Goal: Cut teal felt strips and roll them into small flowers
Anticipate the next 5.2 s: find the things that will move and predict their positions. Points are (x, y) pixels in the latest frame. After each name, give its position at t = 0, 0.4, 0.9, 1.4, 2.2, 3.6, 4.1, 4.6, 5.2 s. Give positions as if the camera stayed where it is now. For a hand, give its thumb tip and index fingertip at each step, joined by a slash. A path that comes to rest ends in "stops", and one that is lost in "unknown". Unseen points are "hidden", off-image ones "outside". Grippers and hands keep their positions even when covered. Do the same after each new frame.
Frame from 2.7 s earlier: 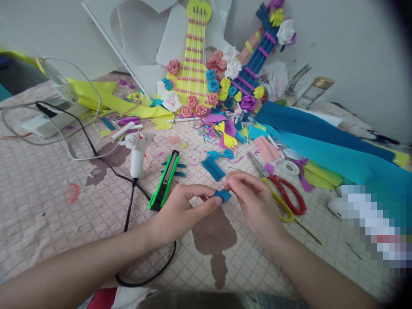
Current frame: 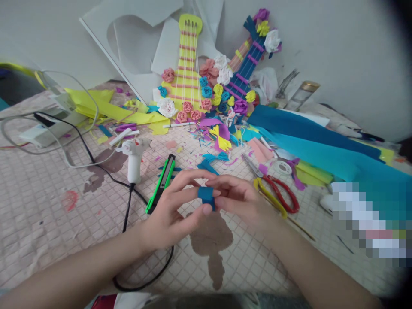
teal felt strip: (207, 197) (209, 201) (199, 193) (201, 193) (202, 200) (208, 205) (205, 205) stops
left hand: (211, 207)/(224, 200) (206, 190)/(216, 185) (196, 174)/(200, 168) (195, 174)/(196, 169) (204, 195)/(214, 195) (207, 195)/(206, 205) (209, 193)/(207, 206) (206, 193)/(206, 203) (206, 193)/(207, 201)
right hand: (214, 203)/(209, 186) (207, 201)/(209, 196) (203, 210)/(204, 207) (204, 212)/(200, 205) (208, 201)/(213, 209) (208, 191)/(211, 200) (210, 192)/(212, 193) (214, 193)/(208, 197) (212, 193)/(209, 193)

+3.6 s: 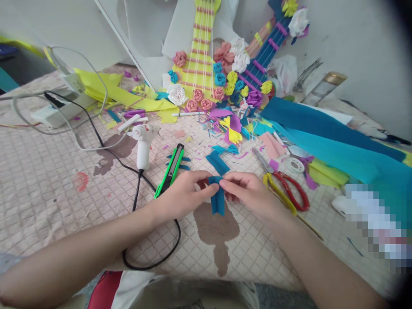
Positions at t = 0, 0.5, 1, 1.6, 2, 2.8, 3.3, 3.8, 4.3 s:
teal felt strip: (217, 196) (214, 195) (214, 195) (213, 195) (215, 193) (212, 193) (212, 192) stops
right hand: (219, 182)/(221, 191) (221, 183)/(222, 184) (225, 183)/(218, 187) (223, 183)/(220, 184) (220, 180)/(220, 183) (220, 181)/(219, 182) (220, 182)/(219, 185) (220, 183)/(219, 186) (219, 183)/(220, 190)

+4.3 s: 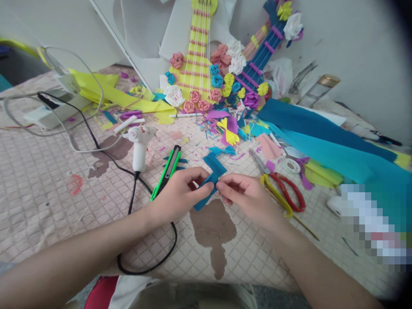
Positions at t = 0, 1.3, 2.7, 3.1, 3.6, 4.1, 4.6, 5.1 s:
teal felt strip: (206, 193) (205, 193) (213, 200) (210, 199) (215, 204) (215, 206) (213, 208) (212, 209)
left hand: (215, 184)/(209, 193) (210, 187)/(205, 189) (216, 183)/(215, 189) (215, 181)/(213, 182) (214, 186)/(215, 186) (217, 187)/(216, 189) stops

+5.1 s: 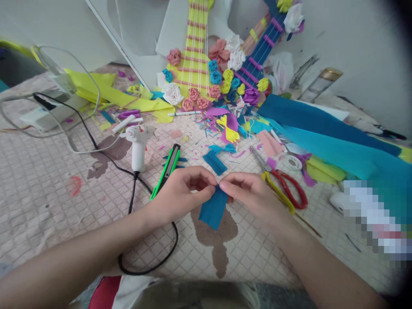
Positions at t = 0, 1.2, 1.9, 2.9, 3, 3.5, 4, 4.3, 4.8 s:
teal felt strip: (213, 208) (209, 210) (209, 211) (211, 209) (211, 209) (212, 208) (214, 202) (219, 187) (215, 196)
left hand: (216, 188)/(218, 188) (216, 193)/(217, 190) (215, 194)/(216, 190) (217, 194)/(215, 200) (217, 193)/(216, 199) (217, 194)/(216, 199) (216, 187)/(213, 194) (219, 188)/(218, 192) (216, 193)/(215, 200)
right hand: (218, 184)/(219, 193) (218, 188)/(217, 194) (214, 189)/(216, 195) (217, 190)/(217, 195) (217, 189)/(217, 195) (218, 188)/(218, 194) (221, 184)/(220, 189) (228, 173)/(229, 179) (219, 185)/(220, 190)

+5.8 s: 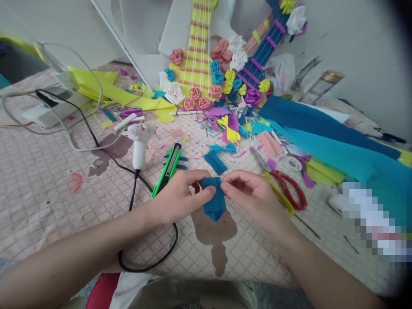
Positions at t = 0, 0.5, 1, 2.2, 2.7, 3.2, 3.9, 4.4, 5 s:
teal felt strip: (214, 199) (213, 199) (213, 198) (213, 199) (212, 194) (212, 192) (211, 192) (208, 190) (209, 187)

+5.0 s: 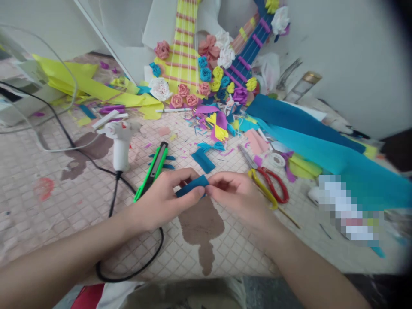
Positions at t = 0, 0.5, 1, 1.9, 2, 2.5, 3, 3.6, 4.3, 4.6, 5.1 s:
teal felt strip: (193, 187) (191, 191) (191, 190) (192, 190) (192, 189) (191, 187) (190, 185) (192, 202) (194, 204) (194, 204) (197, 208)
left hand: (204, 188)/(198, 196) (202, 188)/(196, 196) (200, 189)/(196, 195) (202, 186)/(196, 195) (202, 185)/(195, 195) (200, 184)/(193, 194) (199, 180)/(189, 191) (204, 186)/(202, 185) (202, 184)/(202, 188) (206, 186)/(201, 186) (204, 186)/(203, 185)
right hand: (203, 189)/(205, 190) (201, 192)/(206, 189) (200, 193)/(206, 189) (204, 184)/(206, 187) (203, 187)/(204, 188) (201, 188)/(203, 194) (201, 189)/(201, 195) (200, 192)/(203, 200) stops

